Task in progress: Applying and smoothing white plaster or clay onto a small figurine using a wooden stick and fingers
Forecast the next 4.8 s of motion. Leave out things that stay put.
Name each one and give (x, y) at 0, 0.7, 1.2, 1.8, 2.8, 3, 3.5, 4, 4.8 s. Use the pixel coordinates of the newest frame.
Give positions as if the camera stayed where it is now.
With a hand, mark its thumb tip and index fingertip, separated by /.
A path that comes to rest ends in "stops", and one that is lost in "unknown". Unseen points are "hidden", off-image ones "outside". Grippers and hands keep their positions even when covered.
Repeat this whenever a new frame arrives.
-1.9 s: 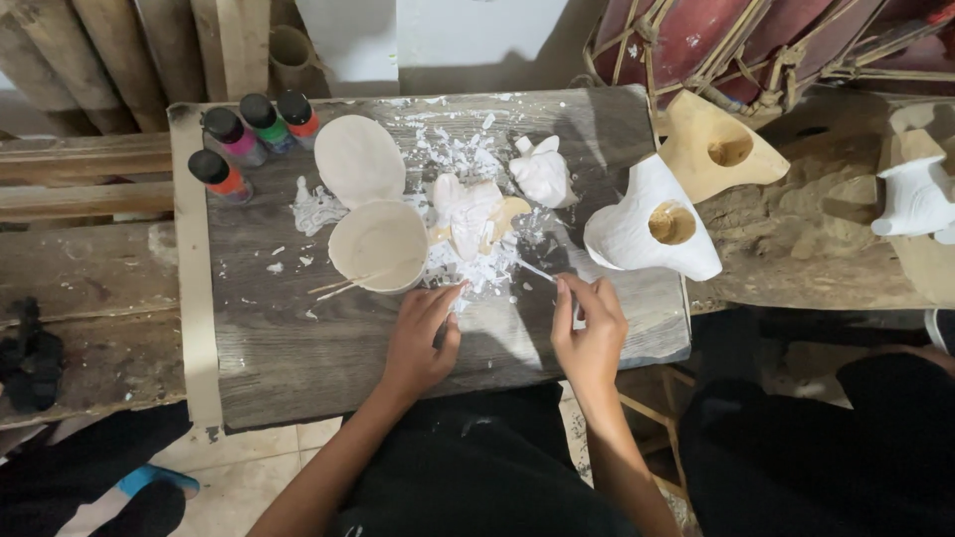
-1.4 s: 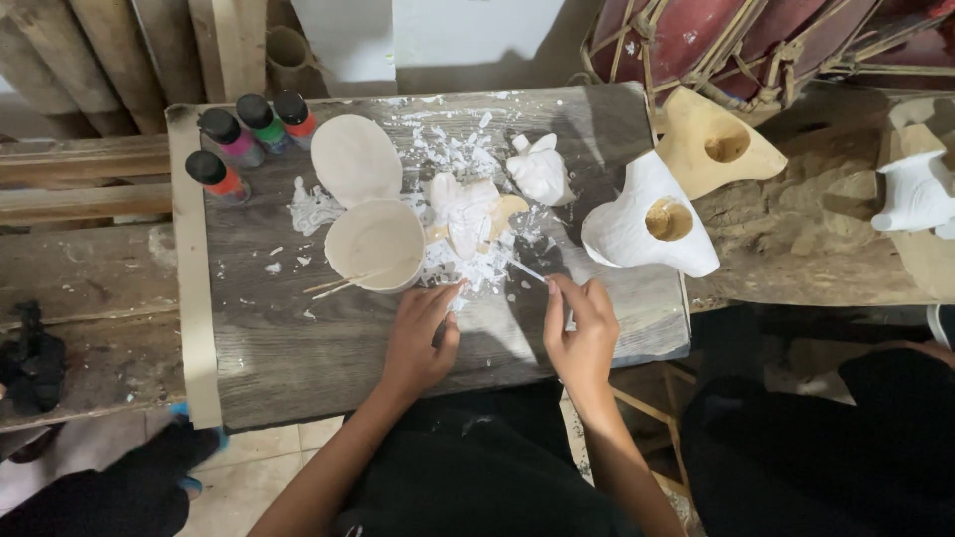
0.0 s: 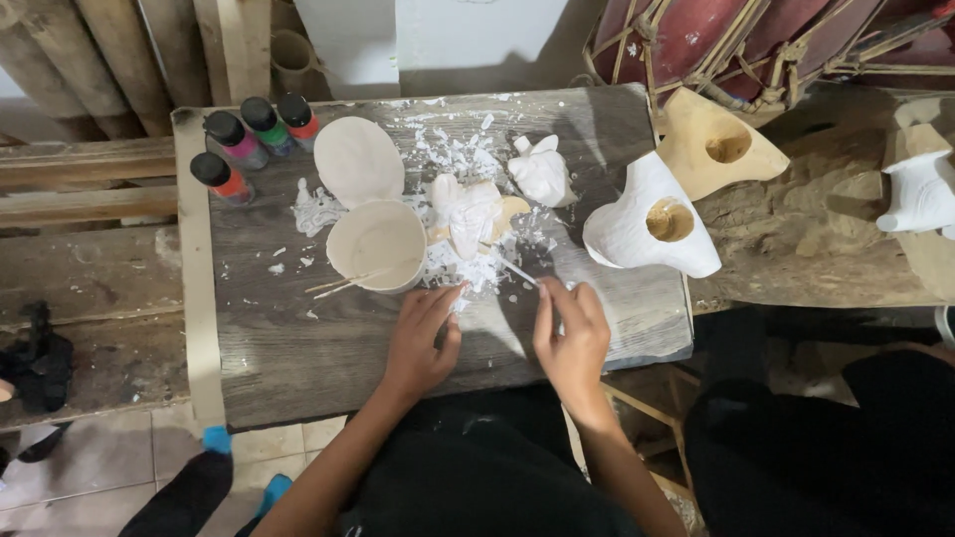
thin white brush: (521, 273) (528, 277) (529, 286) (538, 273) (542, 265) (536, 284) (414, 244) (473, 251) (549, 262)
right hand: (546, 291)/(542, 287) (549, 291)/(547, 289) (551, 299)/(550, 297) (561, 289)/(557, 286) (564, 280)/(559, 277) (559, 298)/(554, 294) (443, 241)/(447, 239) (390, 218)/(392, 249) (588, 283)/(584, 280)

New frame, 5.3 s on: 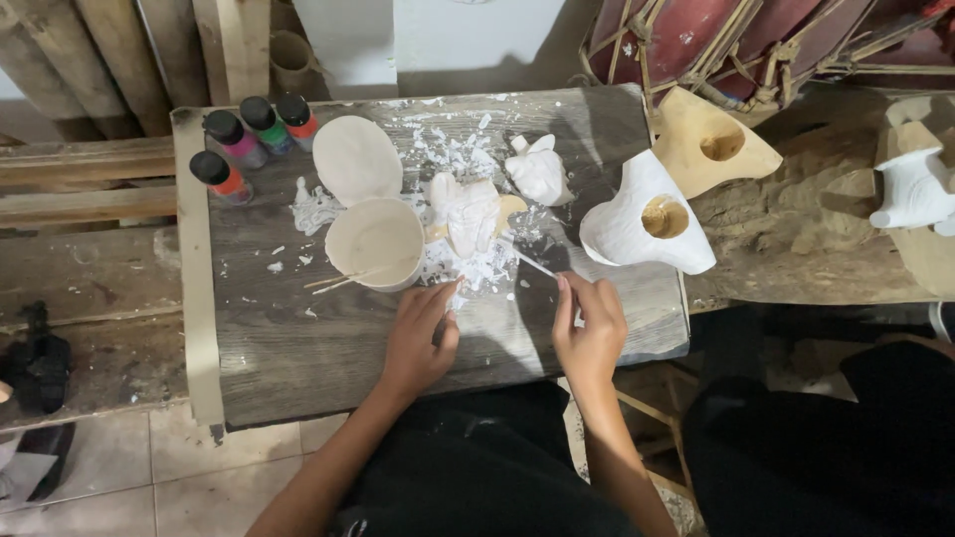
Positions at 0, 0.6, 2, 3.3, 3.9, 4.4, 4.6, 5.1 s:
thin white brush: (540, 267) (538, 264) (544, 259) (544, 256) (543, 264) (541, 256) (539, 244) (539, 263)

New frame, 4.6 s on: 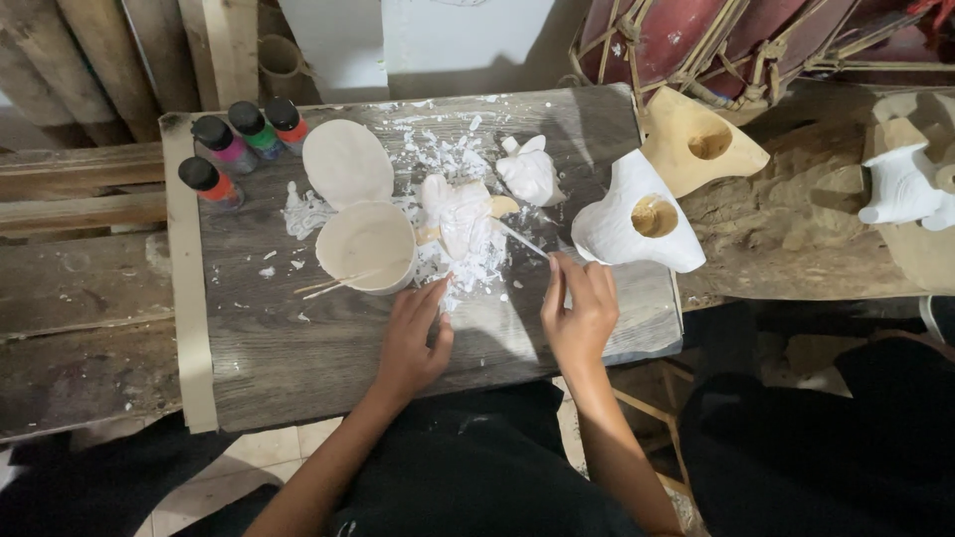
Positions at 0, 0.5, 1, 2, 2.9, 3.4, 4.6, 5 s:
thin white brush: (530, 245) (530, 264) (533, 260) (532, 277) (484, 251) (391, 239) (385, 228) (545, 248)
right hand: (556, 262)/(554, 261) (554, 277)/(551, 278) (560, 276)/(557, 277) (560, 291)/(554, 289) (515, 255)/(511, 242) (413, 249)/(404, 239) (392, 227)/(397, 223) (597, 267)/(583, 259)

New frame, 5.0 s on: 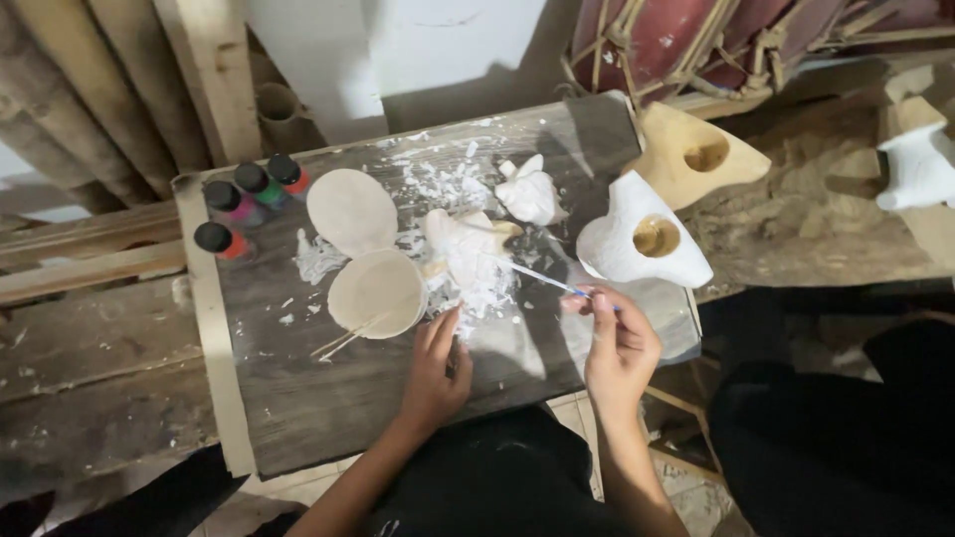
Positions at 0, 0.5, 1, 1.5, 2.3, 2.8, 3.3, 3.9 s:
thin white brush: (549, 280) (548, 262) (549, 257) (544, 259) (538, 263) (532, 255) (521, 258) (529, 255)
left hand: (464, 349)/(461, 309) (487, 330)/(475, 283) (477, 324)/(464, 286) (474, 320)/(460, 284) (471, 318)/(462, 283) (475, 323)/(468, 284) stops
right hand: (602, 296)/(587, 289) (588, 287)/(576, 278) (589, 279)/(576, 274) (582, 289)/(568, 283) (577, 291)/(564, 283) (571, 291)/(559, 285) (558, 287)/(547, 285) (562, 279)/(548, 274)

